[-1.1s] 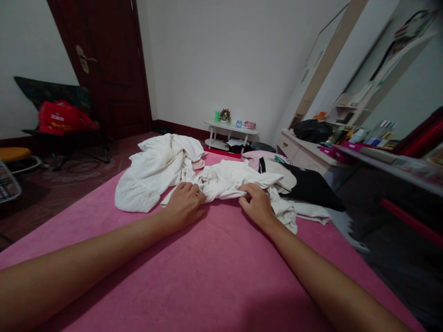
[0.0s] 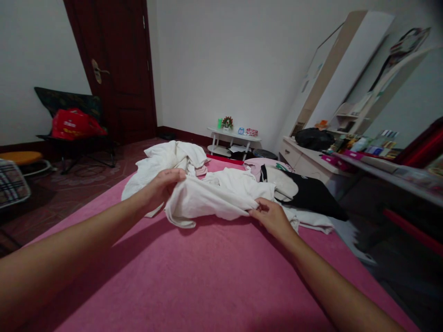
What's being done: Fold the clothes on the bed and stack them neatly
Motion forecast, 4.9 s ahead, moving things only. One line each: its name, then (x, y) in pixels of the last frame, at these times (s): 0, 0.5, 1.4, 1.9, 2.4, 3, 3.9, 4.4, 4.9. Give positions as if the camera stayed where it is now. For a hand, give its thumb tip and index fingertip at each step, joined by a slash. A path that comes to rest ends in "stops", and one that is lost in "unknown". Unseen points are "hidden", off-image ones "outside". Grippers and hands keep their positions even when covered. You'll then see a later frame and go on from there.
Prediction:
white long-sleeved shirt: (223, 196) (218, 222) (217, 250) (218, 247) (215, 232) (212, 208) (205, 206) (207, 206) (210, 206)
left hand: (188, 178)/(184, 182) (190, 229)/(196, 217) (148, 308)/(170, 311) (202, 201)/(209, 185) (188, 160)/(189, 157) (192, 195)/(200, 195) (216, 281)/(233, 261) (212, 281)/(231, 258) (186, 238)/(201, 237)
right hand: (250, 211)/(250, 210) (267, 248)/(264, 244) (269, 301)/(253, 284) (238, 197)/(249, 184) (248, 172)/(250, 173) (240, 195)/(238, 188) (259, 186)/(248, 177) (261, 187)/(259, 189) (249, 220)/(234, 213)

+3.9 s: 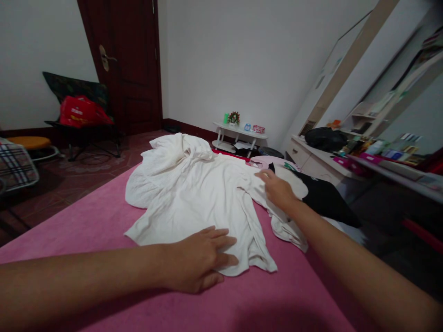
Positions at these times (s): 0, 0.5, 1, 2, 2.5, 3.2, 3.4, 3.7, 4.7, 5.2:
white long-sleeved shirt: (211, 203) (213, 203) (217, 204) (220, 219) (225, 219) (230, 219) (221, 222) (212, 217) (219, 223) (213, 222)
left hand: (222, 284)/(241, 264) (218, 285)/(238, 261) (192, 236)/(207, 236) unknown
right hand: (269, 186)/(257, 175) (271, 187)/(268, 188) (257, 221)/(241, 213) (300, 282)/(299, 287) (254, 178)/(259, 163) (248, 173)/(246, 169) (227, 179)/(227, 172) (228, 181)/(228, 177) (249, 171)/(245, 172) (222, 183)/(233, 176)

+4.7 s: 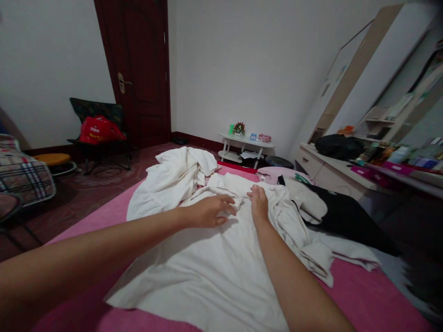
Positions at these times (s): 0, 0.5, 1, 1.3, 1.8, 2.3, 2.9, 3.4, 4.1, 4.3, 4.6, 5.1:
white long-sleeved shirt: (225, 247) (218, 246) (224, 246) (227, 247) (229, 250) (224, 248) (233, 246) (236, 244) (239, 232) (240, 234) (241, 231) (242, 226)
left hand: (226, 220)/(237, 215) (169, 241)/(156, 231) (169, 257)/(164, 255) (184, 256)/(181, 248) (189, 258)/(189, 247) (143, 263)/(158, 241) (180, 282)/(192, 255) (194, 292)/(206, 270) (241, 257)/(244, 257) (231, 221)/(233, 211) (232, 229)/(234, 211) (232, 228)/(235, 214)
right hand: (256, 186)/(252, 187) (227, 199)/(239, 191) (227, 190)/(222, 174) (218, 191)/(218, 189) (223, 198)/(225, 185) unknown

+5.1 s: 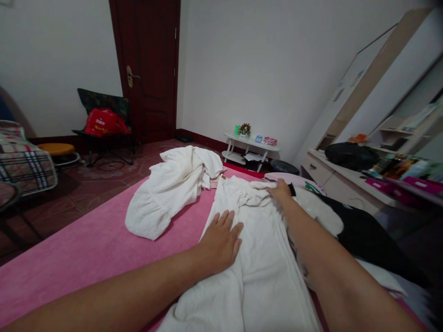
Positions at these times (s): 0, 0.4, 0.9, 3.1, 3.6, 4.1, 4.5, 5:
white long-sleeved shirt: (251, 240) (252, 248) (249, 254) (251, 253) (247, 249) (244, 250) (246, 254) (243, 270)
left hand: (240, 241)/(243, 224) (237, 237)/(236, 209) (234, 235)/(238, 220) (244, 183)/(241, 183) (237, 194)/(235, 184) (234, 191)/(227, 183) (226, 213)/(224, 196) (219, 215)/(223, 204)

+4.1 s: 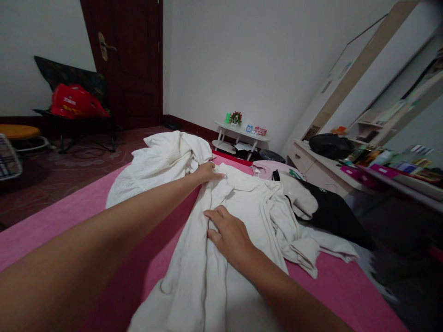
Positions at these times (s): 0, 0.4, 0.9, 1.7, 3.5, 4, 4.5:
white long-sleeved shirt: (230, 229) (231, 232) (227, 245) (226, 251) (232, 243) (228, 251) (220, 234)
left hand: (222, 176)/(216, 169) (213, 196)/(212, 180) (205, 198)/(210, 187) (207, 199)/(212, 191) unknown
right hand: (211, 231)/(204, 214) (208, 232)/(206, 214) (211, 227)/(216, 208) (206, 278)/(217, 217) (287, 301)/(299, 309) (258, 304)/(262, 287) (234, 193)/(237, 181)

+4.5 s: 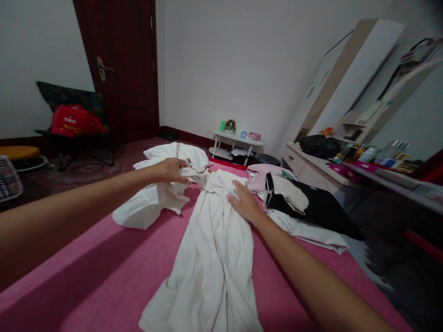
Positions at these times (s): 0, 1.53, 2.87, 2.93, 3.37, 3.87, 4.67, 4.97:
white long-sleeved shirt: (218, 235) (220, 229) (219, 244) (217, 247) (212, 255) (214, 252) (212, 252) (210, 257)
left hand: (187, 180)/(187, 173) outside (229, 233)/(232, 214) (229, 234)/(232, 215) (229, 235)/(231, 218) (225, 227)/(232, 216) (184, 256)/(193, 260) (195, 237)/(211, 228)
right hand: (230, 196)/(231, 184) (237, 198)/(236, 182) (231, 191)/(232, 184) (232, 196)/(231, 188) outside/(224, 329) (239, 221)/(242, 218) (212, 299)/(192, 304) (227, 253)/(214, 265)

